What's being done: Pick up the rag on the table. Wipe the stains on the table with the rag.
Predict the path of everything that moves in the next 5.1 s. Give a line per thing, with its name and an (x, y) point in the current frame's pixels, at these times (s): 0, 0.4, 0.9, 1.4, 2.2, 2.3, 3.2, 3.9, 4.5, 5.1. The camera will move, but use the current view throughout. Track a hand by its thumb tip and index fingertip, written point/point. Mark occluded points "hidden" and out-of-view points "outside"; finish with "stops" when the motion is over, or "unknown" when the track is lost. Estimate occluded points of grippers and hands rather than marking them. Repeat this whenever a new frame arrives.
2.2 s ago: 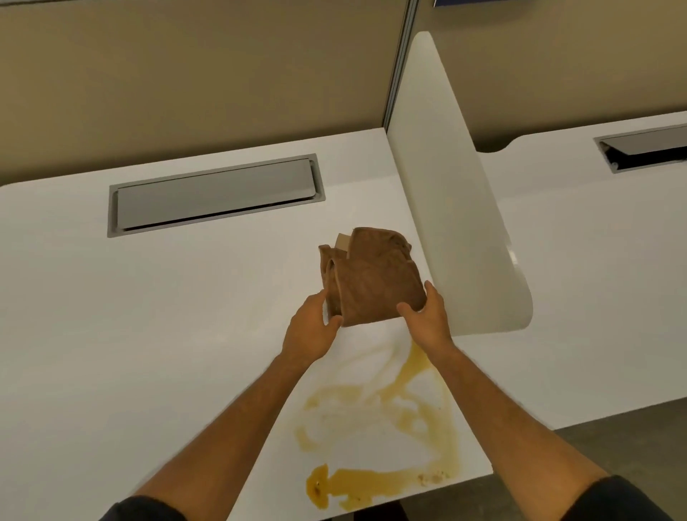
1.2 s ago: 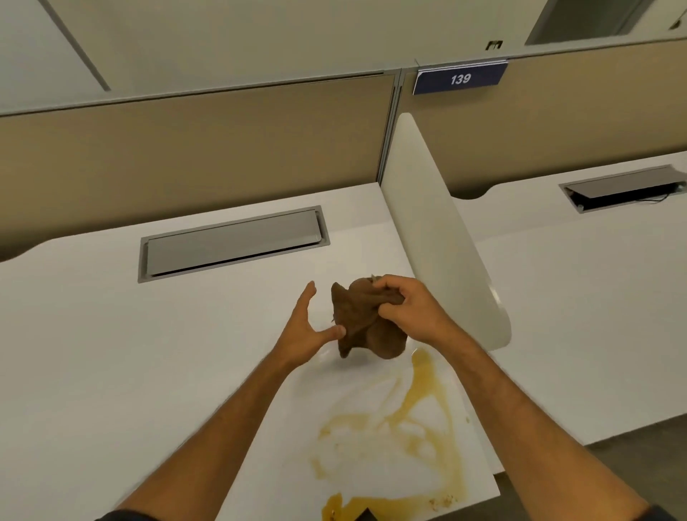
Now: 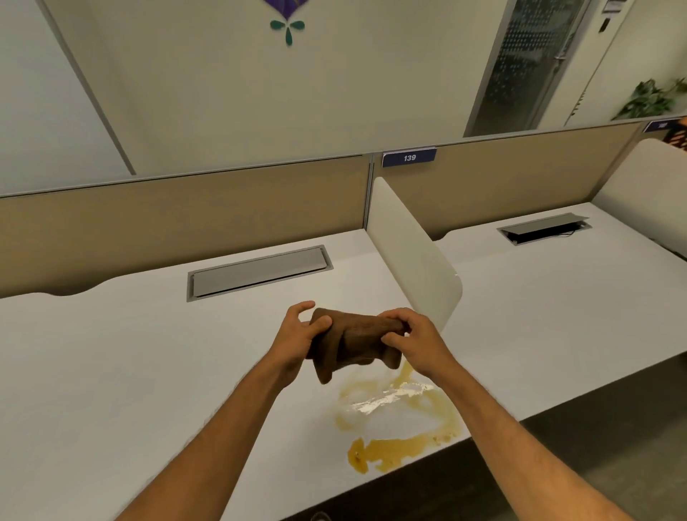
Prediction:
brown cloth rag: (353, 341) (375, 391) (414, 437) (405, 460) (401, 466) (393, 462) (415, 478) (396, 431) (376, 384) (377, 364)
left hand: (328, 315)/(317, 302) (361, 365)/(347, 335) (424, 465)/(376, 374) (399, 466)/(377, 436) (399, 481)/(383, 412) (395, 471)/(376, 418) (403, 457)/(408, 430) (309, 435)/(306, 401) (301, 418)/(295, 383) (300, 422)/(296, 388)
right hand: (385, 337)/(378, 318) (400, 382)/(409, 342) (427, 426)/(460, 362) (418, 413)/(440, 361) (398, 426)/(402, 393) (395, 420)/(404, 381) (410, 465)/(395, 437) (400, 432)/(402, 407) (367, 405)/(375, 372) (359, 375)/(377, 357)

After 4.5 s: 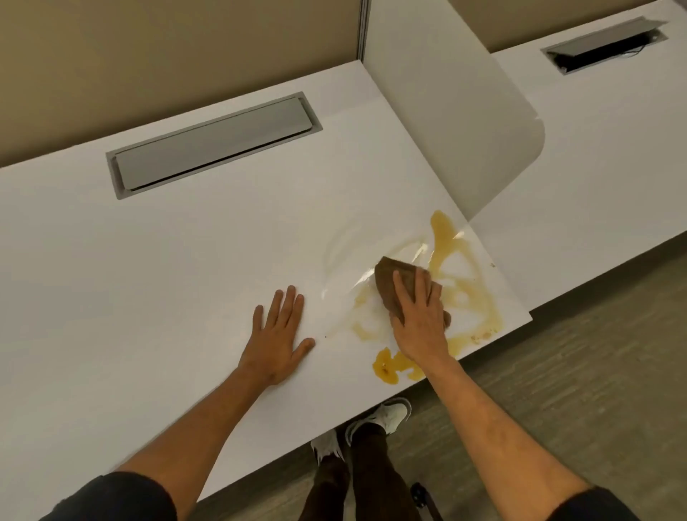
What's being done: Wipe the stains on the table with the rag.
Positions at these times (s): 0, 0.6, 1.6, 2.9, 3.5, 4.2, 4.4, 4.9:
brown cloth rag: (406, 290) (402, 262) (358, 272) (343, 248) (371, 301) (352, 290) (331, 324) (335, 348)
left hand: (311, 335)/(296, 295) (311, 339)/(298, 299) (310, 338)/(298, 298) (311, 338)/(296, 297) (311, 338)/(296, 297) (304, 333)/(294, 297) (294, 333)/(293, 300) (297, 339)/(291, 305)
right hand: (393, 313)/(400, 272) (376, 274)/(397, 250) (359, 292)/(346, 266) (333, 275)/(327, 245) (351, 322)/(363, 291) (329, 312)/(338, 277) (309, 352)/(313, 314) (340, 367)/(318, 341)

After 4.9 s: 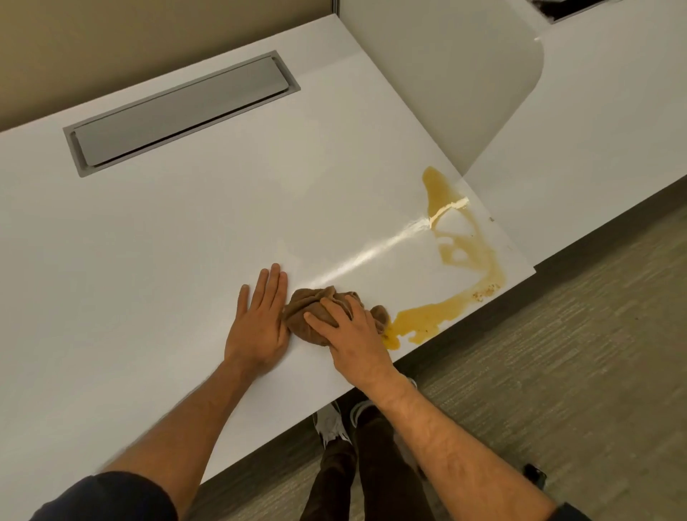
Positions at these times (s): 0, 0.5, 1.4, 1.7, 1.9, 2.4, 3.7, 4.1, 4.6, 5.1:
brown cloth rag: (330, 316) (367, 301) (352, 269) (330, 239) (313, 260) (363, 289) (312, 273) (360, 314) (435, 299) (425, 291)
left hand: (289, 310)/(280, 275) (285, 311)/(278, 274) (289, 312)/(281, 275) (288, 310)/(280, 275) (286, 306)/(267, 271) (300, 313)/(269, 273) (300, 312)/(271, 271) (299, 315)/(271, 273) (358, 313)/(340, 267) (354, 306)/(342, 268)
right hand: (337, 336)/(311, 310) (371, 327)/(357, 289) (327, 284)/(346, 252) (321, 265)/(322, 229) (305, 287)/(299, 252) (355, 311)/(358, 270) (312, 297)/(297, 264) (365, 333)/(353, 301) (417, 321)/(435, 285) (404, 302)/(425, 271)

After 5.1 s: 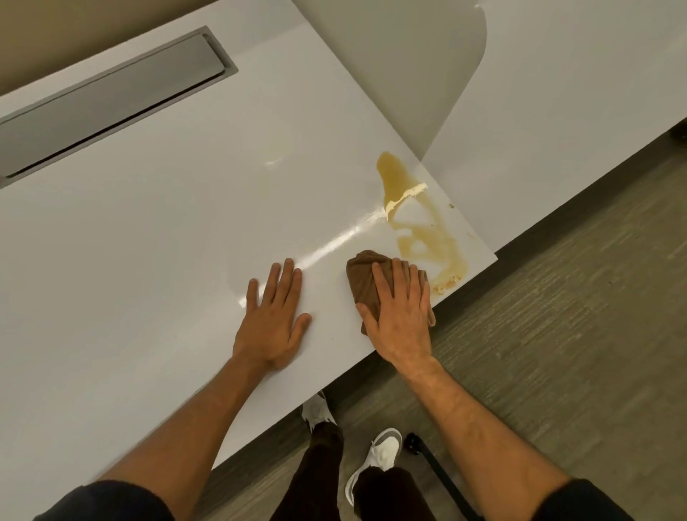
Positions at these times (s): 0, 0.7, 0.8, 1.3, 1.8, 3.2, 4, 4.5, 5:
brown cloth rag: (383, 289) (380, 283) (362, 294) (356, 323) (425, 277) (341, 292) (405, 225) (361, 213) (359, 282)
right hand: (361, 302)/(383, 267) (352, 301)/(375, 266) (334, 312)/(357, 274) (348, 342)/(360, 303) (407, 290)/(438, 262) (318, 294)/(320, 277) (361, 242)/(394, 206) (332, 239)/(337, 203) (340, 311)/(337, 275)

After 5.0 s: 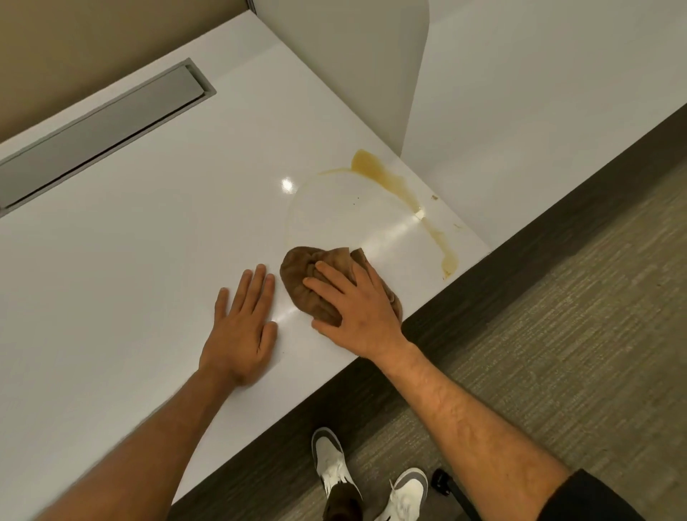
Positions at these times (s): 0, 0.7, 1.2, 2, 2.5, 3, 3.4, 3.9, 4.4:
brown cloth rag: (334, 285) (356, 204) (293, 200) (342, 314) (440, 246) (417, 253) (354, 284) (345, 289) (332, 227)
right hand: (314, 317)/(310, 278) (340, 211)/(356, 180) (267, 226)/(273, 186) (340, 331)/(332, 308) (411, 266)/(440, 229) (384, 267)/(406, 227) (333, 295)/(338, 259) (307, 314)/(329, 269) (294, 245)/(312, 203)

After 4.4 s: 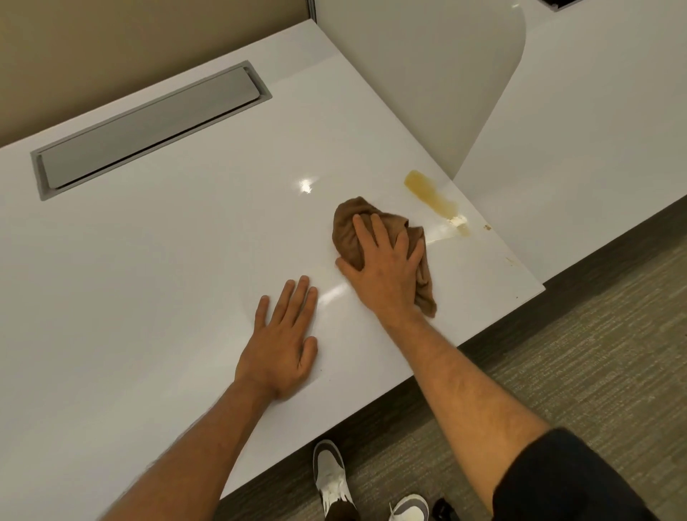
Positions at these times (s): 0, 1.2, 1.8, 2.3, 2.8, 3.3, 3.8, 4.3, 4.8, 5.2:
brown cloth rag: (380, 246) (416, 300) (380, 209) (306, 214) (381, 268) (519, 254) (492, 234) (391, 300) (493, 245) (464, 219)
right hand: (339, 260)/(362, 219) (425, 299)/(416, 278) (344, 217)/(372, 186) (286, 245)/(287, 207) (372, 284)/(372, 253) (523, 252)/(535, 236) (471, 245)/(488, 214) (361, 318)/(373, 277) (472, 251)/(504, 229) (439, 228)/(452, 198)

